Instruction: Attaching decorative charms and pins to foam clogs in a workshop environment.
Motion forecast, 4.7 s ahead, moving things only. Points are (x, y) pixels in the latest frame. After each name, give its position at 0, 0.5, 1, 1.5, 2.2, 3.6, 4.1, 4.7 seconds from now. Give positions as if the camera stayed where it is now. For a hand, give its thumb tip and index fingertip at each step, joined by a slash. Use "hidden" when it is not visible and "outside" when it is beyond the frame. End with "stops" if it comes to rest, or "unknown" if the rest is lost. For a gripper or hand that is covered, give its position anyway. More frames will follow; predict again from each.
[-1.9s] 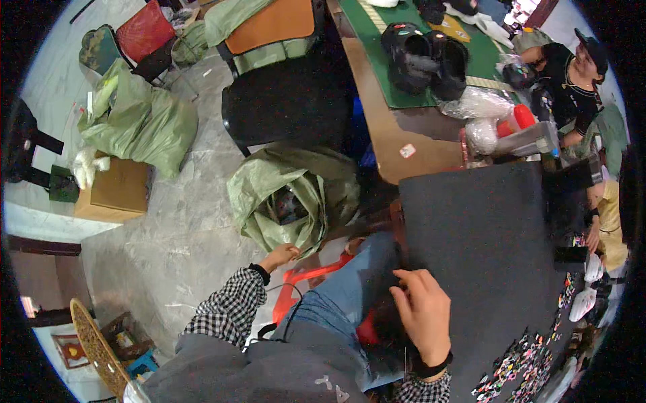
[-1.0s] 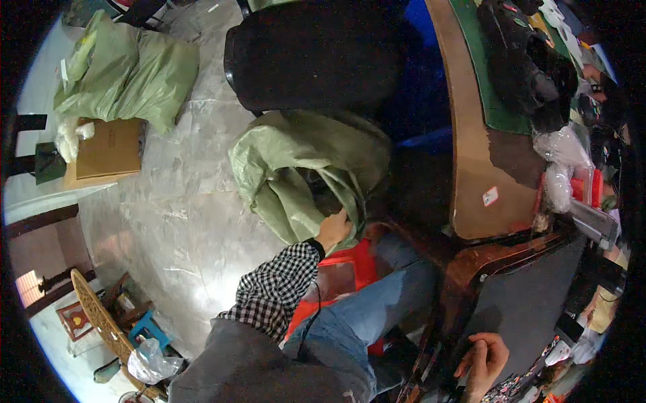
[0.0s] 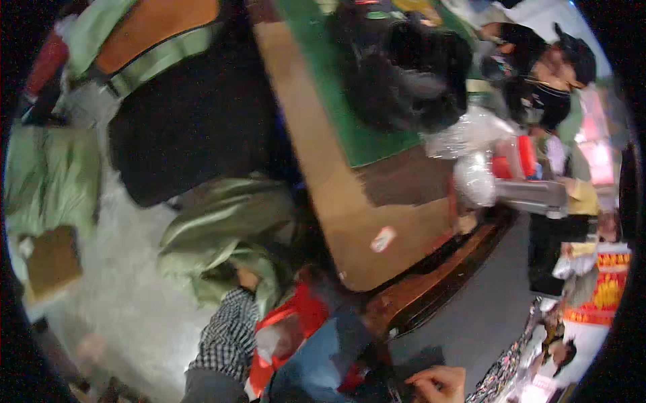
green woven sack: (230, 240) (223, 247) (225, 248) (229, 241) (232, 237) (280, 384) stops
white clog with pink bow charm: hidden hidden hidden hidden hidden (444, 358) (439, 352) outside
white clog with pink crown and carrot charms: hidden hidden hidden hidden hidden hidden (480, 333) (518, 396)
clear plastic bag: hidden hidden hidden hidden hidden outside (456, 325) (475, 358)
left hand: (261, 268)/(259, 264) (255, 249)/(250, 245) (256, 244)/(249, 236) (257, 236)/(248, 224) (256, 234)/(244, 216) unknown
right hand: (418, 377)/(410, 379) (413, 384)/(406, 384) (411, 382)/(404, 383) (411, 377)/(403, 377) (412, 374)/(402, 374) outside outside (508, 354)/(526, 339)

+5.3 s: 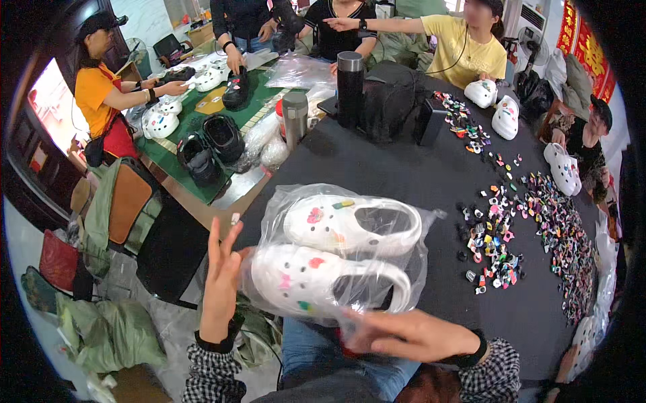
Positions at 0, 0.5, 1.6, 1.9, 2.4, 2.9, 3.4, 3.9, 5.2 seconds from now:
white clog with pink bow charm: (328, 282) (325, 283) (361, 329) (371, 299) (351, 286) stops
white clog with pink crown and carrot charms: (351, 225) (353, 223) (401, 254) (411, 242) (388, 234) (392, 239) stops
clear plastic bag: (341, 254) (339, 267) (322, 243) (212, 219) (213, 135) (552, 122) (495, 121) (477, 176) (451, 155)
left hand: (234, 253)/(219, 220) (243, 259)/(251, 249) (221, 228)/(231, 231) (131, 233)/(137, 221) (157, 123)/(180, 97) (541, 15)/(554, 29) (432, 99)/(426, 97) (438, 193)/(446, 175) (388, 157)/(394, 145)
right hand: (374, 344)/(346, 307) (379, 295)/(367, 253) (425, 321)/(437, 304) (421, 298)/(430, 281) (422, 287)/(424, 255) (532, 192)/(501, 185) (560, 144)/(566, 132) (493, 117)/(495, 98) (430, 129)/(443, 110)

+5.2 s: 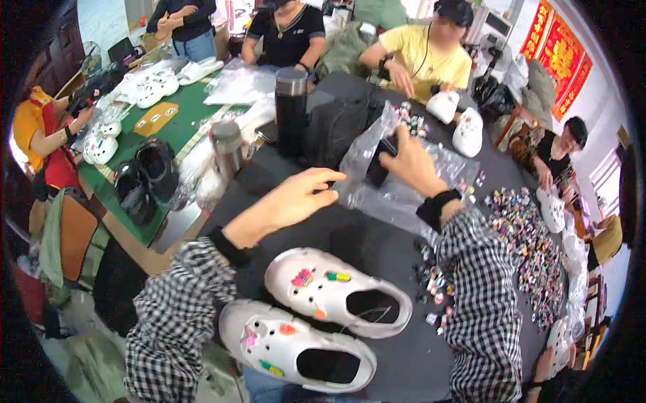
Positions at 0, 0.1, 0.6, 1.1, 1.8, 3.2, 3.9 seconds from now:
white clog with pink bow charm: (298, 346) (298, 346) (298, 346) (285, 327) (296, 313) (304, 321) (304, 321)
white clog with pink crown and carrot charms: (338, 292) (338, 292) (338, 292) (351, 330) (363, 333) (371, 332) (374, 333)
left hand: (334, 198)/(342, 181) (303, 221)/(315, 204) (205, 346)/(206, 320) (262, 353)/(243, 299) (263, 332)/(269, 283) (361, 389)/(370, 347) (379, 345)/(389, 327)
right hand: (384, 155)/(400, 132) (382, 149)/(400, 127) (383, 272)/(375, 239) (365, 355)/(378, 304) (378, 350)/(390, 316) (366, 371)/(390, 331) (427, 308)/(426, 293)

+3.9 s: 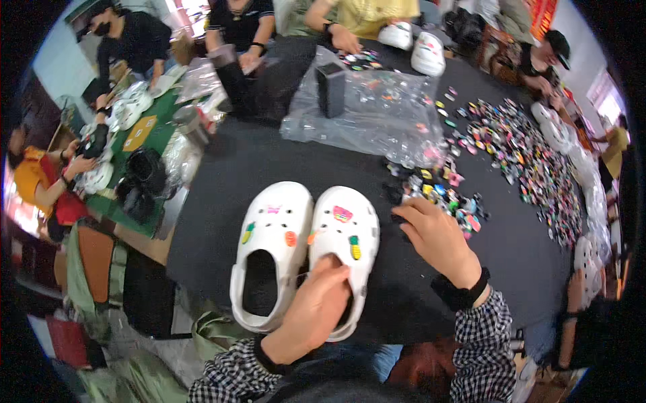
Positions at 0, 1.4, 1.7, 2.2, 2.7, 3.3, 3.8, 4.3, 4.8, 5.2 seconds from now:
small dark lettered charm: hidden hidden (369, 209) (362, 215) (359, 221) (348, 226) (339, 230) (340, 229) (343, 230) hidden
left hand: (345, 269)/(357, 249) (386, 261)/(393, 248) (372, 257)/(383, 250) (342, 245)/(360, 239) (333, 254)/(344, 235) (333, 253)/(343, 236) (336, 256)/(343, 241) (339, 258)/(347, 245) (346, 257)/(359, 243) (368, 275)/(356, 250)

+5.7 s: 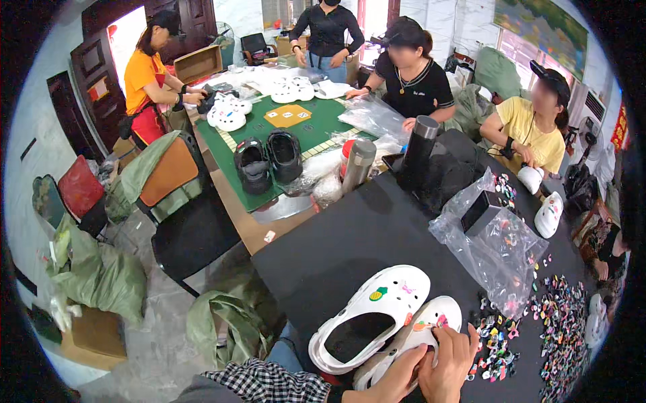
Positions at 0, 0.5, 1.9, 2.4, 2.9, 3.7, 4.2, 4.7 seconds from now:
left hand: (418, 376)/(419, 351) (418, 375)/(419, 352) (416, 352)/(429, 358) (419, 351)/(431, 351) (422, 351)/(432, 347) (422, 375)/(424, 351) (354, 364)/(373, 352) (346, 332)/(363, 311)
right hand: (437, 348)/(441, 328) (435, 347)/(442, 327) (433, 356)/(435, 338) (428, 355)/(435, 336) (428, 354)/(439, 336) (428, 352)/(440, 333) (425, 351)/(439, 334) (420, 350)/(436, 336)

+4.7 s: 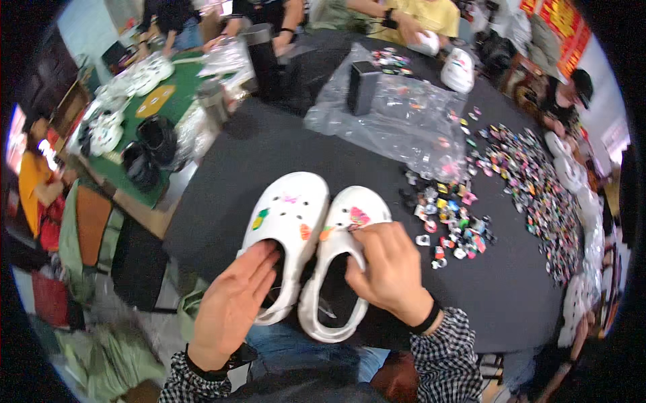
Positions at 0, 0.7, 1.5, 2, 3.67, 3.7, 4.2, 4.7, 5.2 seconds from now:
white clog with pink bow charm: (285, 242) (277, 238) (263, 223) (264, 224) (271, 249) stops
left hand: (244, 278)/(264, 246) (249, 250)/(265, 240) (231, 232)/(242, 219) (250, 243)/(249, 222) (208, 264)/(227, 240) (210, 264)/(229, 241) (251, 262)/(270, 245) (251, 256)/(269, 237) (258, 261)/(275, 237)
right hand: (353, 260)/(359, 238) (417, 206)/(417, 198) (397, 208)/(399, 198) (401, 205)/(403, 194) (407, 210)/(404, 206) (407, 210)/(404, 206) (407, 211)/(406, 205) (400, 217)/(400, 211) (405, 211)/(402, 205)

